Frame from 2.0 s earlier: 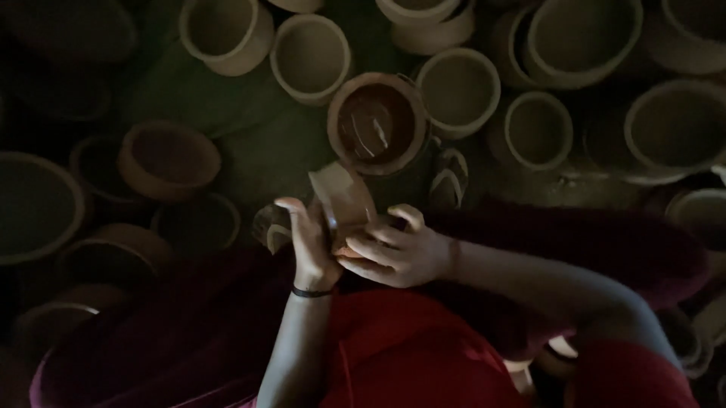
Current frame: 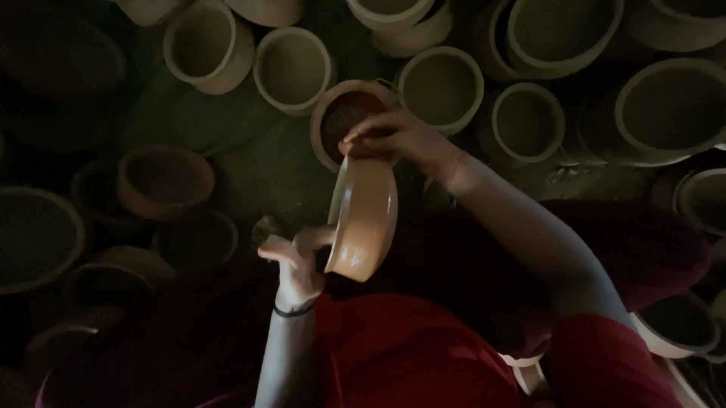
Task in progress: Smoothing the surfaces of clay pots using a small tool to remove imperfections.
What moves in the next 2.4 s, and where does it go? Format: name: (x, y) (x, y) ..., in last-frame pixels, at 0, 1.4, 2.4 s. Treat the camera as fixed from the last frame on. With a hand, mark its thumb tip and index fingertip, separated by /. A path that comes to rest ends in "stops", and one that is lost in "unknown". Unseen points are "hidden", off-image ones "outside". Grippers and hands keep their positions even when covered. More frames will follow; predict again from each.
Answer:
clay pot coated with orange slip: (363, 218) (336, 149) (336, 149)
small orange smoothing sponge: (361, 147) (325, 111) (410, 152)
left hand: (284, 246)/(339, 234) (280, 183)/(290, 168) (292, 179)/(304, 169)
right hand: (356, 151)/(343, 149) (345, 128)/(343, 104) (402, 156)/(401, 138)

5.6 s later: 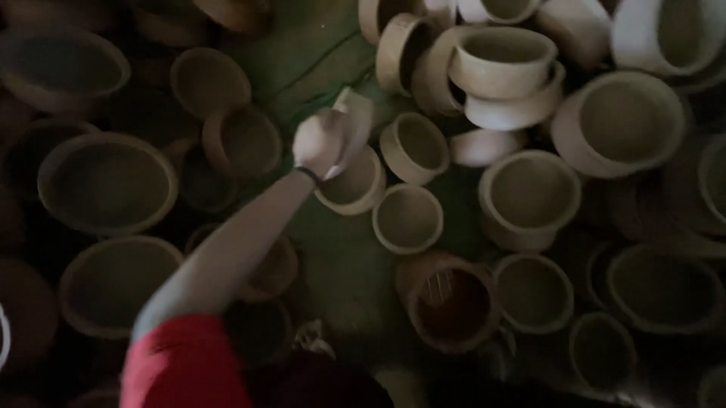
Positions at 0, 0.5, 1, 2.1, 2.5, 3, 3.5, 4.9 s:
shallow round clay pot: (352, 125) (400, 387) outside (399, 388) (395, 387) (394, 384) (395, 400) outside
small orange smoothing sponge: hidden (455, 397) (466, 388) (469, 370) outside outside outside hidden
left hand: (339, 121)/(337, 122) (305, 383)/(369, 354) outside/(377, 373) (313, 407)/(365, 368) (325, 390)/(358, 364) (334, 400)/(366, 369) (337, 402)/(373, 374) (335, 406)/outside

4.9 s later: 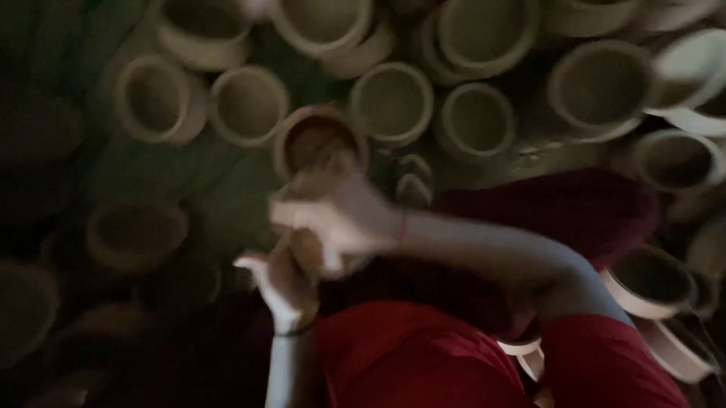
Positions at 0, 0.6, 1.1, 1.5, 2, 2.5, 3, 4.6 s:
shallow round clay pot: (318, 232) (326, 225) (317, 237) (311, 251) (319, 247) (310, 223) (307, 232) (304, 235)
small orange smoothing sponge: hidden (301, 174) (298, 192) (305, 205) (315, 225) (349, 213) (309, 240) (311, 277)
left hand: (237, 256)/(304, 234) (259, 271)/(306, 246) (247, 263)/(307, 232) (235, 251)/(290, 219) (253, 235)/(300, 204) (260, 241)/(298, 207) (258, 250)/(306, 213) (241, 245)/(304, 216)
right hand: (297, 221)/(274, 212) (303, 185)/(276, 185) (309, 202)/(282, 201) (307, 254)/(290, 254) (326, 239)/(307, 219) (336, 221)/(342, 207) (313, 246)/(297, 237) (324, 296)/(307, 297)

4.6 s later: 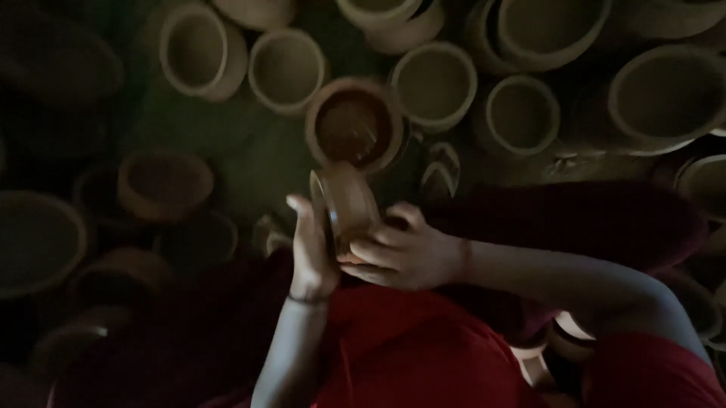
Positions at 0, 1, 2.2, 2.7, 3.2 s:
shallow round clay pot: (345, 210) (379, 217) (350, 121) stops
small orange smoothing sponge: (352, 250) (401, 147) (343, 156) (337, 91) (399, 173)
left hand: (284, 206)/(348, 191) (261, 252)/(357, 251) (351, 376)/(368, 354) unknown
right hand: (360, 271)/(344, 269) (401, 166)/(383, 159) (357, 156)/(337, 149) (357, 97)/(336, 95) (391, 170)/(385, 152)

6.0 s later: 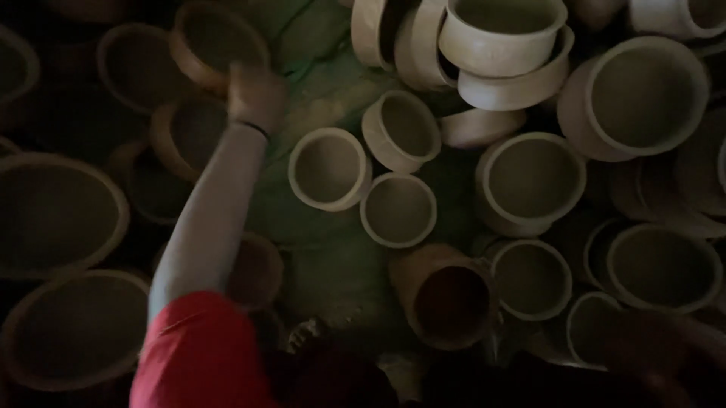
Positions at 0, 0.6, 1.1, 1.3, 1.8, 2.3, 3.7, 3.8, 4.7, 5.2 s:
shallow round clay pot: (218, 48) (262, 27) stops
small round clay pot: (329, 169) (331, 175) (373, 240) (363, 230) (363, 230) (363, 230) (346, 249) (349, 263) (412, 284) (415, 279)
small orange smoothing sponge: hidden (441, 282) (464, 259) (460, 250) (444, 250) (444, 248) (493, 273) (499, 279) (455, 340) (446, 358)
green ground cloth: (312, 91) (312, 91) (312, 91) (312, 91) (327, 63) (330, 73) (385, 181) stops
left hand: (277, 102)/(267, 91) (331, 184)/(326, 174) (370, 219)/(370, 212) (343, 141)/(336, 122) (309, 65)/(305, 62) (339, 100)/(323, 92) (330, 231)/(327, 221) (306, 264)/(324, 246) (340, 292)/(384, 268) (339, 294)/(383, 269)
right hand: (646, 346)/(663, 305) (438, 305)/(428, 288) (466, 275)/(462, 259) (459, 270)/(463, 247) (448, 267)/(447, 245) (448, 264)/(446, 241) (495, 278)/(486, 281) (500, 281)/(493, 289) (465, 345)/(465, 329) (444, 366)/(438, 358)

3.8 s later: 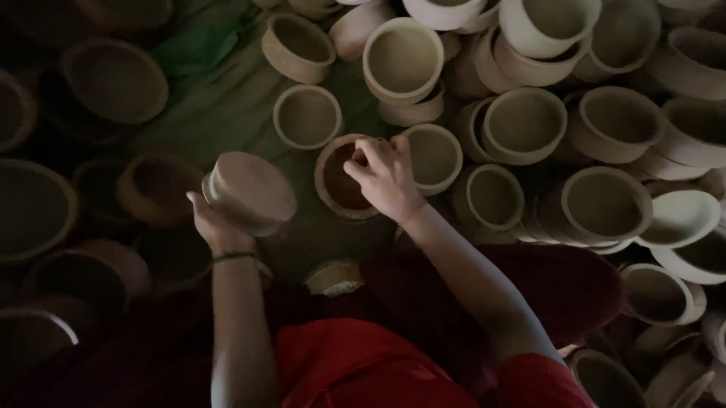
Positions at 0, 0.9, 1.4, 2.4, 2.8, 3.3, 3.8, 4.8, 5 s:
small round clay pot: (250, 194) (293, 188) (296, 184) (291, 185) (299, 204) (303, 195) (309, 185) (293, 176) (291, 193)
small orange smoothing sponge: (360, 159) (311, 210) (307, 228) (327, 225) (293, 171) (325, 197) (334, 164) (301, 234) (296, 219)
left hand: (193, 193)/(219, 182) (214, 201)/(262, 178) (212, 202)/(267, 182) (245, 198)/(269, 177) (241, 198)/(270, 182) (238, 196)/(269, 179) (219, 202)/(274, 182) (234, 201)/(271, 179) (242, 208)/(290, 186)
right hand: (363, 161)/(356, 169) (324, 214)/(315, 195) (310, 238)/(295, 227) (327, 228)/(315, 214) (295, 182)/(271, 178) (340, 203)/(314, 193) (343, 184)/(325, 167) (310, 242)/(313, 225) (298, 240)/(289, 228)

